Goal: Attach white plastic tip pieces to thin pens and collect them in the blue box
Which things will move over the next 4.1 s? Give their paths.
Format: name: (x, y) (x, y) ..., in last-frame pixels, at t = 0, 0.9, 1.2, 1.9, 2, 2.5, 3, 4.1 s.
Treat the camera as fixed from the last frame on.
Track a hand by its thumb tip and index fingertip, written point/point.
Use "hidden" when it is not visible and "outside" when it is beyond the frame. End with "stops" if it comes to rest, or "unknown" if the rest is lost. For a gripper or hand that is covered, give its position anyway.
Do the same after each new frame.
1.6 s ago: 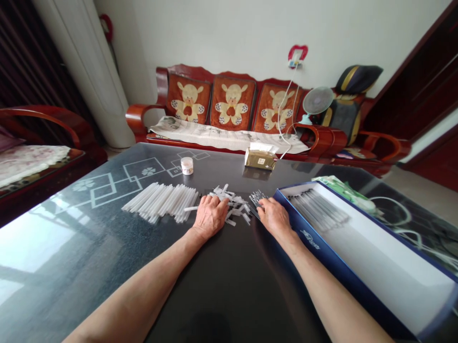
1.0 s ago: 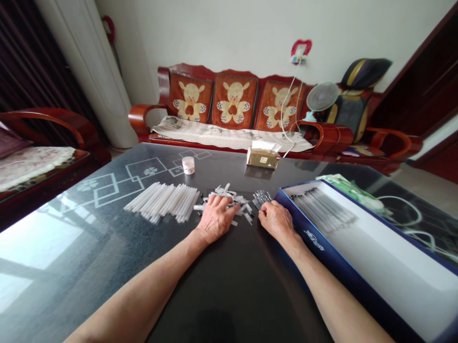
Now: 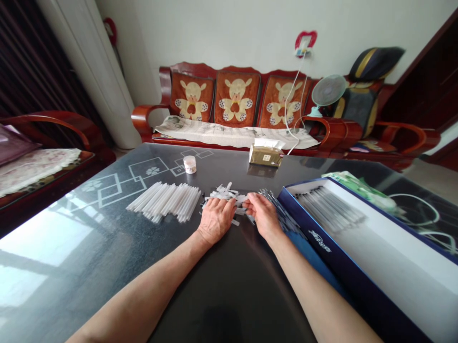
left hand: (234, 206)/(234, 200) (234, 206)/(233, 203) (235, 208)/(233, 209) (235, 205)/(233, 207) (235, 206)/(233, 206) (234, 206)/(233, 206) (240, 204)/(238, 215) (242, 201)/(241, 210)
right hand: (249, 194)/(249, 196) (244, 196)/(244, 199) (244, 197)/(243, 198) (250, 192)/(242, 194) (249, 192)/(243, 196) (245, 196)/(243, 199) (248, 196)/(243, 195) (265, 186)/(261, 186)

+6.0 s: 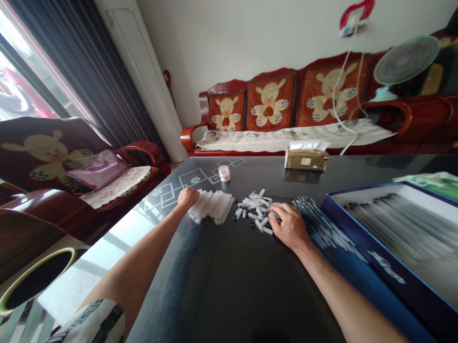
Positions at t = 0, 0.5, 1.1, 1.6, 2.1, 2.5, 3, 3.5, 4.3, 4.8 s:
thin white pen with dark tip: hidden hidden hidden hidden (407, 217) (294, 201) (272, 204) (260, 210) (255, 211) (255, 211)
left hand: (196, 194)/(198, 195) (240, 199)/(243, 201) (267, 212)/(268, 214) (265, 212)/(267, 210) (265, 211)/(267, 210) (278, 225)/(277, 204) (262, 211)/(268, 201) (272, 214)/(271, 210) (270, 213)/(267, 212) (270, 212)/(267, 213)
right hand: (272, 213)/(269, 211) (272, 213)/(269, 210) (274, 213)/(268, 211) (366, 195)/(357, 191) (409, 210)/(407, 212) (292, 195)/(314, 177) (291, 199)/(289, 200) (275, 209)/(276, 214) (275, 212)/(273, 208) (276, 212)/(272, 211)

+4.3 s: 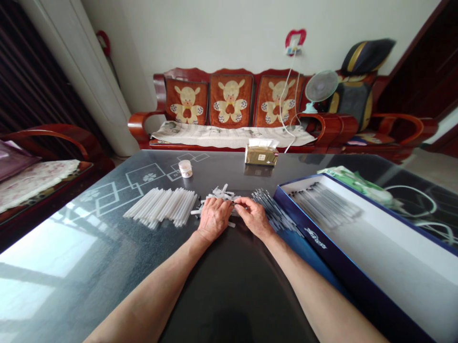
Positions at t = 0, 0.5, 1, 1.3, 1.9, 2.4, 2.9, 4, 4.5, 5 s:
thin white pen with dark tip: (218, 206) (218, 206) (218, 206) (219, 206) (218, 205) (218, 205) (217, 206) (213, 207) (206, 208) (206, 206)
left hand: (232, 206)/(230, 206) (232, 206)/(230, 206) (232, 206)/(230, 206) (232, 206)/(230, 206) (232, 206)/(230, 206) (232, 207)/(230, 206) (232, 207)/(230, 206) (233, 208)/(234, 201) (230, 205)/(228, 207) (226, 206)/(231, 196)
right hand: (237, 205)/(235, 202) (238, 205)/(235, 204) (238, 205)/(235, 204) (239, 205)/(236, 201) (240, 203)/(237, 205) (239, 203)/(236, 205) (239, 203)/(236, 204) (241, 204)/(239, 205) (236, 208)/(229, 201) (258, 201)/(256, 202)

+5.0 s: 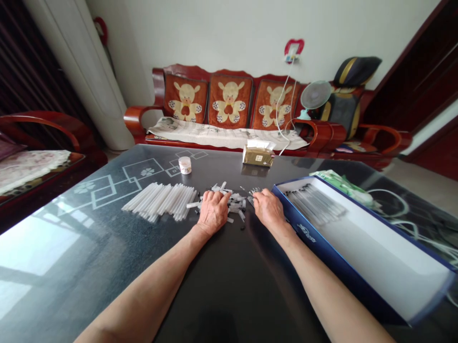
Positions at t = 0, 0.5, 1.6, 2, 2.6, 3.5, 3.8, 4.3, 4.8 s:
thin white pen with dark tip: (206, 202) (232, 187) (233, 201) (236, 200) (239, 199) (238, 200) (224, 196) (222, 195) (221, 192)
left hand: (225, 202)/(230, 193) (231, 206)/(239, 206) (234, 203)/(229, 203) (237, 203)/(233, 209) (237, 203)/(235, 204) (239, 205)/(237, 211) (231, 192)/(231, 198) (229, 192)/(228, 200) (225, 191)/(225, 194)
right hand: (255, 199)/(253, 200) (251, 199)/(249, 193) (242, 197)/(243, 198) (244, 196)/(245, 196) (252, 191)/(247, 189) (249, 193)/(246, 193) (253, 193)/(249, 190) (232, 215)/(229, 203) (228, 215)/(227, 205)

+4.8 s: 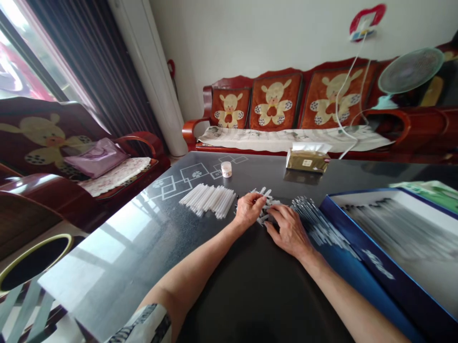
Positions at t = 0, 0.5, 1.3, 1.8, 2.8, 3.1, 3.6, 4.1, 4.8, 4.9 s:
thin white pen with dark tip: (260, 197) (203, 188) hidden hidden hidden hidden hidden hidden hidden hidden
thin white pen with dark tip: hidden hidden hidden hidden hidden (353, 214) (288, 203) (267, 205) (256, 204) (256, 204)
left hand: (264, 197)/(264, 200) (204, 188)/(204, 191) (264, 207)/(263, 211) (264, 207)/(263, 209) (264, 206)/(264, 209) (264, 206)/(264, 208) (282, 218)/(280, 199) (271, 209)/(273, 203) (270, 207)/(268, 206) (270, 207)/(269, 206)
right hand: (267, 221)/(266, 211) (267, 221)/(265, 213) (268, 223)/(266, 213) (368, 196)/(358, 196) (341, 212)/(348, 219) (351, 214)/(353, 218) (295, 187)/(301, 181) (279, 203)/(277, 207) (276, 207)/(272, 205) (276, 208)/(273, 203)

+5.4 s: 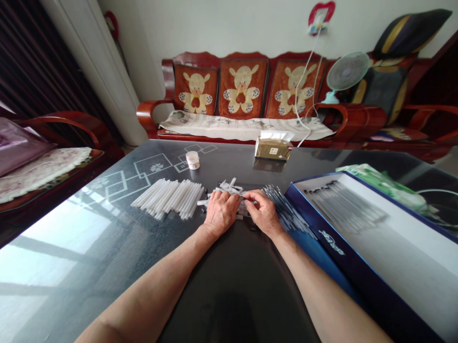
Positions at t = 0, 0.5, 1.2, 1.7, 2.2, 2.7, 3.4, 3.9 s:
thin white pen with dark tip: (225, 198) (224, 198) (223, 199) (224, 199) (223, 198) (223, 199) (223, 199) (214, 201)
right hand: (247, 201)/(244, 197) (247, 199)/(243, 198) (247, 202)/(245, 191) (247, 201)/(243, 196) (247, 201)/(243, 194) (249, 196)/(246, 197) (246, 200)/(243, 199) (257, 195)/(259, 183)

